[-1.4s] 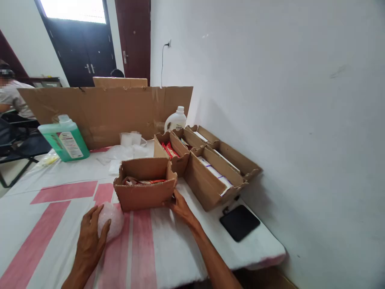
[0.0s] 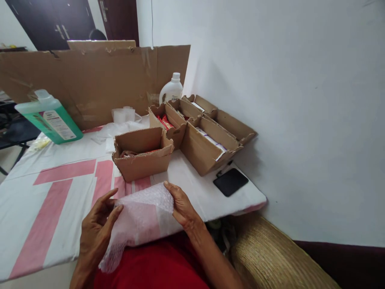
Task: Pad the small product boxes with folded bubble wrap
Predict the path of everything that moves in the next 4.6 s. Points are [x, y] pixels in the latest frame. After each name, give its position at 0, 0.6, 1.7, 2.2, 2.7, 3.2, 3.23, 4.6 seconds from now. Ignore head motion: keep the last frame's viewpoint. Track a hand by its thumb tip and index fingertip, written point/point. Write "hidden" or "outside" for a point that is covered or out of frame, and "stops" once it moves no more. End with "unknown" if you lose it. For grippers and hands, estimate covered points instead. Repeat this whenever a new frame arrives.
long bubble wrap sheet: [138, 217] [147, 213] [131, 219] [97, 249] [128, 231] [145, 209] [145, 209] [143, 212]
left hand: [122, 207]/[117, 193] [132, 214]/[125, 216] [105, 211]/[105, 210] unknown
right hand: [164, 182]/[163, 191] [171, 178]/[168, 188] [144, 255]/[159, 263] [102, 236]/[106, 204] [174, 187]/[172, 187] [174, 175]/[173, 172] [173, 175]/[173, 171] [190, 225]/[179, 205]

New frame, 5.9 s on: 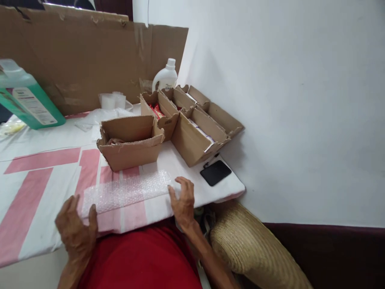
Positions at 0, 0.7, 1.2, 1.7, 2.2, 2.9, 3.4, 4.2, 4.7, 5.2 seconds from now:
long bubble wrap sheet: [126, 193] [128, 192] [130, 197] [137, 199] [152, 196] [152, 190] [153, 191] [164, 182] [156, 187] [159, 180]
left hand: [98, 205]/[80, 192] [111, 210]/[110, 193] [113, 232]/[113, 209] [104, 229]/[117, 222] unknown
right hand: [169, 186]/[170, 180] [153, 196]/[162, 174] [157, 185]/[161, 167] [142, 215]/[147, 186] [160, 202]/[160, 213] [157, 188]/[161, 193] [153, 190]/[152, 181] [167, 181]/[168, 171] [153, 195]/[157, 175] [163, 188]/[158, 186]

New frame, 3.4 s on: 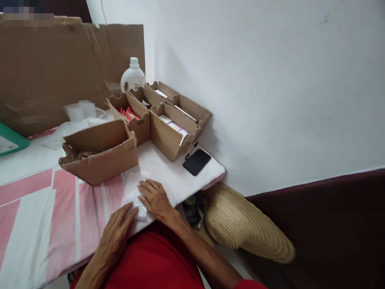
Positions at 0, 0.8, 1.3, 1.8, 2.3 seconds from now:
long bubble wrap sheet: [137, 197] [146, 186] [141, 192] [141, 186] [93, 131]
left hand: [126, 221]/[138, 209] [139, 179]/[142, 176] [142, 200]/[140, 181] [133, 197]/[141, 187] [90, 184]/[77, 167]
right hand: [139, 197]/[136, 188] [148, 185]/[149, 174] [139, 201]/[141, 179] [147, 192]/[142, 191] [104, 134]/[102, 137]

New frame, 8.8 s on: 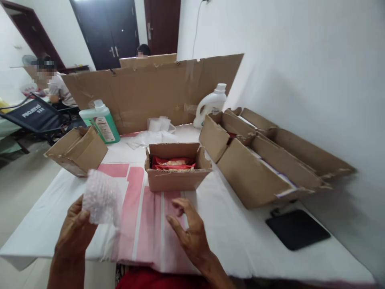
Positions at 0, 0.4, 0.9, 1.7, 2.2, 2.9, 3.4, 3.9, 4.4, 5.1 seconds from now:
square bubble wrap sheet: [103, 199] [133, 265] [152, 227] [172, 233] [174, 221] [173, 235] [173, 231] [175, 243] [175, 223] [179, 226]
left hand: [85, 208]/[92, 194] [95, 237]/[105, 221] [149, 225]/[143, 222] [149, 254]/[143, 265] [163, 228]/[165, 207] [173, 216]/[170, 197] [153, 261]/[152, 222] [139, 255]/[150, 244] [150, 232]/[147, 232] [155, 239]/[152, 222]
right hand: [171, 215]/[172, 202] [149, 255]/[150, 249] [151, 234]/[164, 238] [174, 200]/[173, 198] [148, 228]/[157, 201] [180, 216]/[187, 196] [198, 269]/[197, 217] [213, 264]/[202, 247] [208, 235]/[206, 238] [208, 240]/[210, 230]

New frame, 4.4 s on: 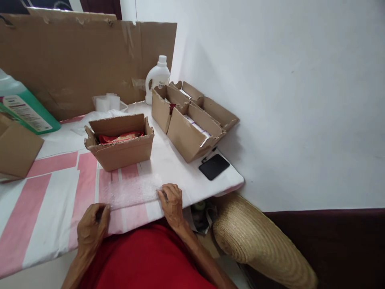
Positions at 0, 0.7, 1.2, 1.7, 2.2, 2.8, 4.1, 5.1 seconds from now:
square bubble wrap sheet: [132, 192] [135, 192] [136, 190] [136, 191] [142, 201] [138, 189] [143, 194] [144, 192]
left hand: [109, 208]/[107, 209] [114, 211]/[108, 198] [134, 208]/[130, 188] [126, 206]/[134, 204] [142, 219]/[141, 199] [136, 192]/[129, 183] [138, 197]/[137, 193] [137, 195]/[143, 184]
right hand: [160, 190]/[159, 193] [159, 193]/[160, 186] [141, 208]/[149, 181] [148, 204]/[149, 178] [155, 206]/[153, 210] [149, 188]/[149, 191] [154, 191]/[152, 190] [149, 193]/[146, 192]

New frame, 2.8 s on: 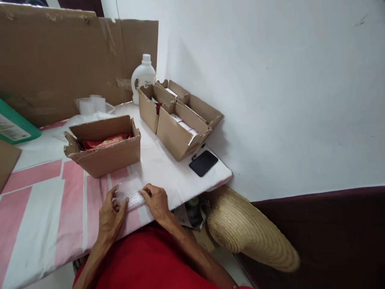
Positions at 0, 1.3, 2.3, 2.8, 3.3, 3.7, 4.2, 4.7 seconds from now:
cardboard box with red snack packets: [103, 147] [103, 147] [103, 147] [103, 147] [103, 147] [103, 147] [103, 147] [138, 143]
square bubble wrap sheet: [129, 193] [134, 199] [135, 196] [101, 133] [100, 142] [101, 141] [103, 137] [139, 134]
left hand: [127, 198]/[119, 189] [129, 202]/[127, 198] [127, 200]/[133, 189] [113, 194]/[115, 184] [84, 165]/[88, 150] [99, 150]/[103, 146] [50, 156]/[57, 149] [104, 168]/[107, 159]
right hand: [141, 192]/[141, 194] [145, 194]/[143, 193] [140, 197]/[137, 196] [113, 130]/[111, 134] [107, 147]/[105, 144] [110, 144]/[109, 145] [142, 120]/[140, 118] unknown

